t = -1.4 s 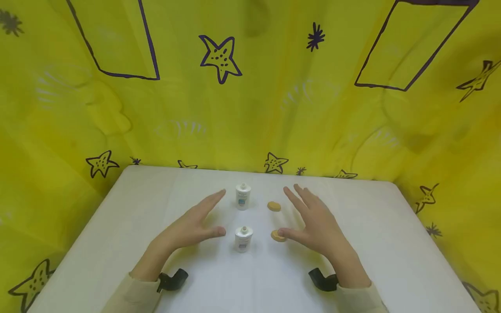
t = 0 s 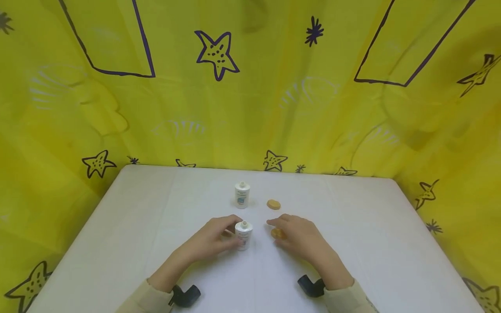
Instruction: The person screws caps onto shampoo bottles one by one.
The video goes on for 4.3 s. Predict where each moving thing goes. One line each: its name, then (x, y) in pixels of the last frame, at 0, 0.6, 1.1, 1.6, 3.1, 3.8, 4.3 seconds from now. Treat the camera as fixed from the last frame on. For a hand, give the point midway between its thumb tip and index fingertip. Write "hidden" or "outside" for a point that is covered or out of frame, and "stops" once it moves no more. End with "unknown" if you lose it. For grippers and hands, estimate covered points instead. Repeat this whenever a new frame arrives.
small white shampoo bottle: (243, 236) (239, 227) (238, 221) (239, 215) (241, 223) stops
orange oval bottle cap: (277, 233) (278, 228) (271, 214) (269, 208) (255, 214) stops
left hand: (249, 236) (245, 227) (242, 219) (243, 215) (246, 223) stops
right hand: (275, 233) (276, 229) (270, 216) (270, 211) (260, 217) (261, 222) (259, 217)

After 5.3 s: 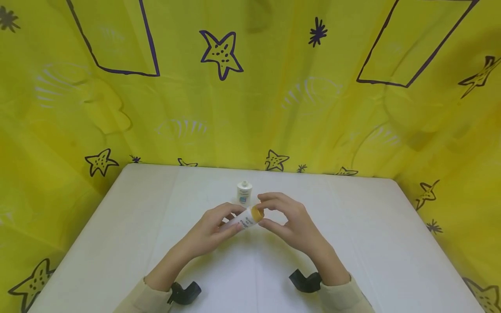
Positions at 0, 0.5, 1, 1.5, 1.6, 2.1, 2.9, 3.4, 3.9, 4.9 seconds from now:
small white shampoo bottle: (244, 221) (244, 222) (243, 221) (245, 224) (245, 224) (245, 224) (241, 231) (241, 233) (242, 225) (243, 221)
left hand: (249, 221) (249, 221) (248, 221) (249, 224) (249, 224) (250, 225) (248, 230) (248, 232) (248, 228) (247, 224)
right hand: (262, 218) (262, 215) (263, 217) (260, 220) (260, 221) (260, 218) (259, 229) (256, 227) (255, 220) (257, 216)

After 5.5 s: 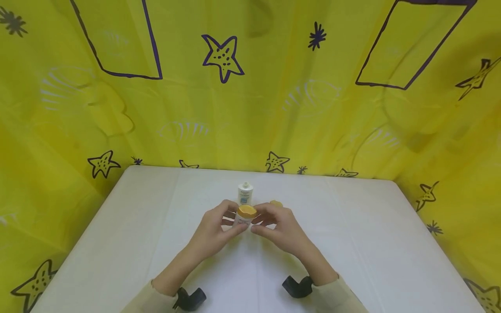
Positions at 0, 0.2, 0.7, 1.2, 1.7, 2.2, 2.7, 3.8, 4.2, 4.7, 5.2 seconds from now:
orange oval bottle cap: (276, 203) (276, 203) (276, 203) (276, 203) (276, 203) (276, 203) (277, 205) (272, 201) (267, 185) (260, 188) (254, 193)
left hand: (249, 220) (249, 222) (250, 225) (249, 223) (235, 202) (238, 195) (248, 193) (241, 193) (239, 192) (240, 197) (243, 201)
right hand: (253, 221) (254, 222) (254, 224) (259, 221) (280, 203) (278, 203) (277, 205) (273, 201) (269, 187) (264, 190) (259, 194)

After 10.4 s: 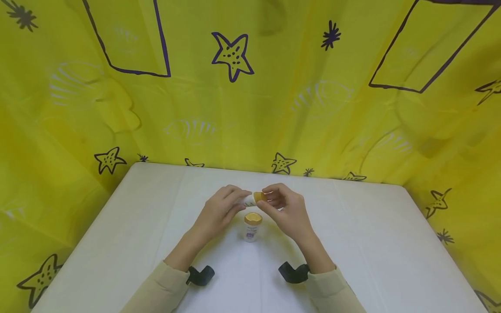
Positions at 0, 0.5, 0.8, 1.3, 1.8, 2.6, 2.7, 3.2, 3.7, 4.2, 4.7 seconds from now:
orange oval bottle cap: (259, 197) (258, 194) (255, 197) (256, 199) (256, 199) (259, 197) (259, 196) (260, 197) (250, 187) (252, 190) (258, 188)

